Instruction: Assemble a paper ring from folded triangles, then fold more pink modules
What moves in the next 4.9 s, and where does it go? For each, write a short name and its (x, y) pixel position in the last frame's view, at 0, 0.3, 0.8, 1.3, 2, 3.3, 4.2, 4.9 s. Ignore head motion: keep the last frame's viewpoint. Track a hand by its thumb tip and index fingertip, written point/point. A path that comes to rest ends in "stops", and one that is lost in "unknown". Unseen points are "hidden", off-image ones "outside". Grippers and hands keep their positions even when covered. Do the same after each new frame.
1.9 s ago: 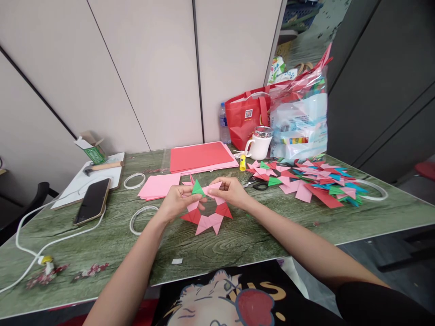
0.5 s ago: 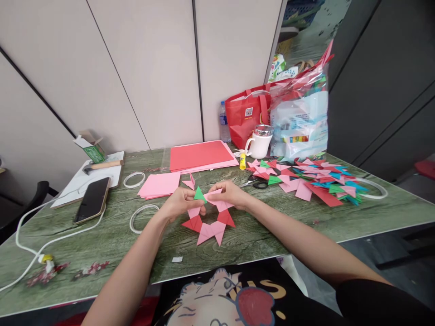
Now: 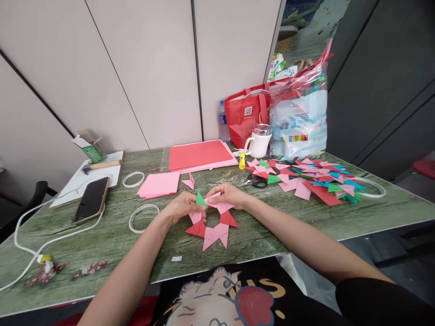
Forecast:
pink, red and green paper ring: (211, 218) (211, 217) (212, 219) (209, 217) (210, 216) (207, 207) (195, 182) (201, 176)
left hand: (208, 209)/(206, 215) (210, 208)/(206, 211) (211, 209)/(207, 213) (208, 208)/(206, 208) (211, 208)/(206, 210) (206, 198)/(204, 200) (183, 173)/(192, 177) (196, 183)/(197, 181)
right hand: (209, 203)/(207, 199) (209, 201)/(208, 199) (206, 202)/(209, 201) (208, 204)/(208, 201) (209, 205)/(208, 202) (207, 194)/(209, 195) (210, 188)/(208, 187) (209, 190)/(207, 186)

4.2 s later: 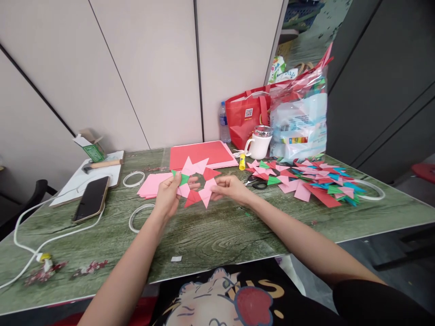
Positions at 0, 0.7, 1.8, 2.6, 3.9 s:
left hand: (184, 173)/(192, 177) (196, 183)/(198, 182) (197, 187)/(191, 190) (200, 188)/(197, 186) (189, 180)/(186, 178)
right hand: (210, 188)/(208, 187) (209, 190)/(207, 187) (216, 181)/(218, 176) (210, 192)/(211, 181) (207, 199)/(210, 199)

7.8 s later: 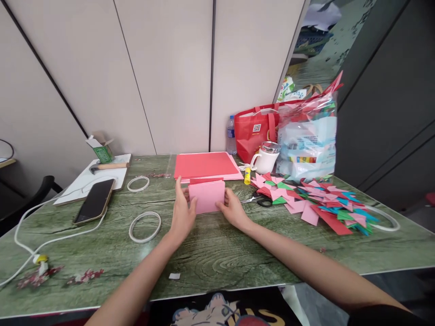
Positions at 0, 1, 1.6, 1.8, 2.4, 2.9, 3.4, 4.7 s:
stack of small pink and red paper squares: (207, 197) (208, 203) (211, 203) (211, 205) (212, 208) (214, 213) (218, 205) (215, 199)
left hand: (197, 197)/(184, 176) (202, 204)/(198, 188) (199, 206)/(201, 189) (199, 206)/(201, 192) (204, 204)/(189, 179) (208, 205)/(206, 187) (208, 206)/(206, 187) (195, 204)/(193, 189)
right hand: (216, 202)/(216, 192) (213, 200)/(211, 189) (220, 205)/(222, 183) (214, 211)/(212, 195) (218, 213)/(208, 203) (216, 216)/(208, 210) unknown

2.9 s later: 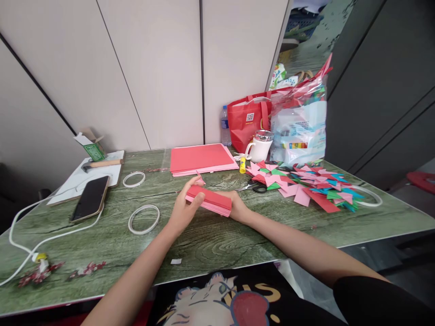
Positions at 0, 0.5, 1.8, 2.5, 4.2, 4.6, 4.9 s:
stack of small pink and red paper squares: (209, 200) (213, 192) (210, 187) (190, 201) (193, 207) stops
left hand: (204, 192)/(201, 176) (203, 194)/(201, 177) (191, 194)/(188, 179) (178, 198)/(177, 189) (190, 197)/(184, 204) (190, 191)/(185, 190) (195, 192)/(193, 189)

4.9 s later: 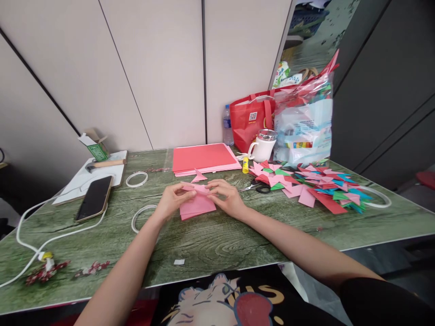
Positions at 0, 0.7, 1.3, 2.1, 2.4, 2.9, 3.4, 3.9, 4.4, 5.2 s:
single pink paper square: (196, 189) (198, 193) (197, 194) (194, 193) (195, 192) (190, 187) (191, 185) (189, 185) (186, 185) (202, 180)
left hand: (198, 193)/(195, 190) (197, 191)/(193, 180) (195, 189)/(190, 182) (191, 189)/(188, 184) (192, 190)/(188, 182) (187, 184)/(181, 179) (188, 182)/(182, 182) (185, 181)/(180, 180) (180, 183)/(175, 182) (197, 177)/(195, 176)
right hand: (209, 196)/(208, 198) (206, 196)/(203, 188) (206, 191)/(201, 189) (202, 190)/(196, 190) (201, 195)/(199, 191) (197, 185)/(193, 182) (197, 181)/(195, 180) (196, 179)/(194, 181) (192, 176)/(193, 177) (211, 173)/(211, 174)

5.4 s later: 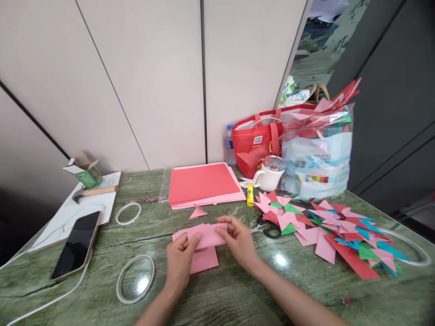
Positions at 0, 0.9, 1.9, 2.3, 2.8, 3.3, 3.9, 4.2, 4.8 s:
single pink paper square: (206, 235) (209, 236) (208, 238) (208, 237) (210, 238) (213, 240) (212, 236) (212, 236) (204, 232)
left hand: (202, 236)/(202, 240) (204, 236)/(202, 241) (209, 241)/(207, 236) (208, 242)/(190, 218) (210, 247)/(211, 233) (210, 247)/(211, 237) (211, 248)/(209, 236) (212, 248)/(208, 234) (206, 242)/(202, 226)
right hand: (217, 228)/(217, 223) (218, 227)/(218, 227) (217, 229)/(219, 229) (219, 230)/(226, 231) (223, 231)/(221, 232) (217, 239)/(216, 235) (213, 245)/(223, 223) (214, 246)/(218, 219) (222, 235)/(217, 213)

